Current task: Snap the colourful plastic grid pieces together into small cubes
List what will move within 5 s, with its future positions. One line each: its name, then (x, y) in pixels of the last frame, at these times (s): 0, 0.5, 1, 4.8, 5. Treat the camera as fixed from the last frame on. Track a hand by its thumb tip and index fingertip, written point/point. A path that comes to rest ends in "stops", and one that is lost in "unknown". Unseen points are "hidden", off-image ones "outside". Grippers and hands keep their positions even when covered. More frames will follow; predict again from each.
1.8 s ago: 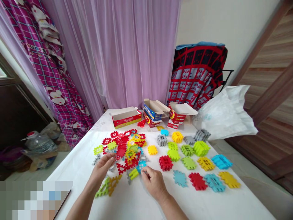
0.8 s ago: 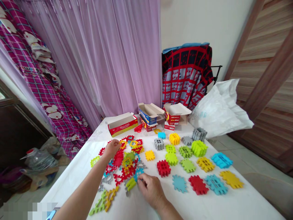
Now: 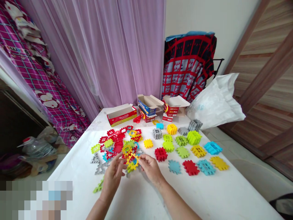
yellow square frame piece: (133, 162) (134, 165) (139, 169) (171, 126) (170, 126)
left hand: (124, 161)/(125, 156) (133, 166)/(131, 164) (137, 170)/(133, 173) unknown
right hand: (137, 159)/(136, 160) (138, 159)/(138, 157) (140, 158)/(136, 158) (177, 128)/(170, 122) (174, 131)/(167, 123)

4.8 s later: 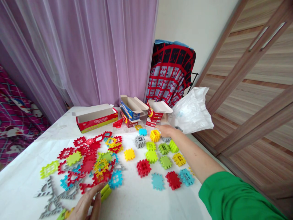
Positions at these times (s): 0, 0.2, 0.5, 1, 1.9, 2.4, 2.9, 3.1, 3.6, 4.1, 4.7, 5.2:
yellow square frame piece: (111, 142) (111, 142) (111, 142) (111, 142) (111, 142) (111, 142) (111, 142) (111, 142) (111, 142) (108, 143) (98, 173) (101, 194)
right hand: (160, 135)/(154, 129) (157, 138)/(150, 129) (156, 140)/(149, 130) (154, 141)/(148, 134) (162, 137)/(154, 128) (160, 137)/(154, 129) unknown

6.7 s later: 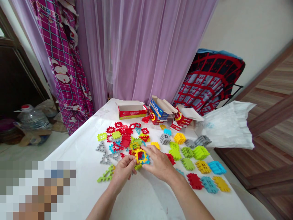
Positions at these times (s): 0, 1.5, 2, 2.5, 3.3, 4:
yellow square frame piece: (141, 156) (180, 134) stops
right hand: (145, 165)/(140, 147) (184, 140)/(178, 132) (184, 141)/(178, 131) (187, 134)/(183, 130) (155, 173)/(149, 169) (157, 176)/(151, 174)

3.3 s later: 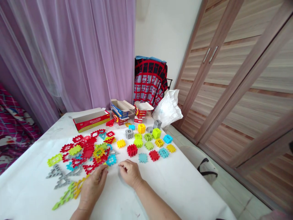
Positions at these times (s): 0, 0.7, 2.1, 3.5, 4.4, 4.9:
yellow square frame piece: (98, 153) (98, 153) (119, 164) (166, 144) (169, 145) (171, 145)
left hand: (106, 171)/(107, 168) (96, 175)/(99, 174) (116, 159)/(115, 167) (109, 169)/(111, 171) (111, 169)/(111, 172) (103, 167)/(105, 169)
right hand: (123, 168)/(117, 166) (125, 169)/(120, 170) (122, 171)/(124, 159) (162, 143)/(164, 141) (162, 143)/(164, 140) (169, 142)/(167, 139)

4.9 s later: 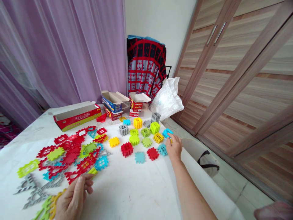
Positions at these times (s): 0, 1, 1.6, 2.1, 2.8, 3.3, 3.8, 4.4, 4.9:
solid red square piece: (70, 158) (70, 158) (70, 158) (74, 154) (99, 176) (101, 180) (118, 172) (153, 151) (153, 152)
left hand: (85, 178)/(91, 178) (27, 199)/(32, 190) (58, 167)/(58, 160) (79, 156)/(79, 152) (96, 173)/(97, 172) (98, 176)/(100, 172) (97, 178)/(101, 171) (98, 179)/(101, 174) (98, 179)/(101, 175)
right hand: (169, 138)/(166, 134) (136, 158)/(131, 156) (121, 175)/(113, 177) (119, 174)/(112, 177) (115, 178)/(110, 168) (104, 187)/(103, 166) (123, 175)/(120, 160) (158, 158)/(152, 147) (157, 159)/(151, 148)

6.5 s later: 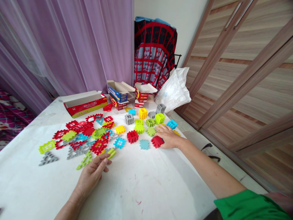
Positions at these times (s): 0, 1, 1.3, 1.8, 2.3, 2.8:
red square grid piece: (98, 147) (98, 147) (98, 147) (98, 147) (98, 143) (99, 153)
left hand: (109, 159)/(110, 156) (109, 159)/(110, 157) (85, 151)/(90, 152) (69, 152)/(75, 154) (75, 152)/(79, 151) (92, 154)/(96, 157)
right hand: (160, 146)/(155, 138) (160, 147)/(155, 137) (153, 140)/(149, 138) (99, 153)/(99, 147) (102, 141)/(102, 145) (106, 149)/(104, 149)

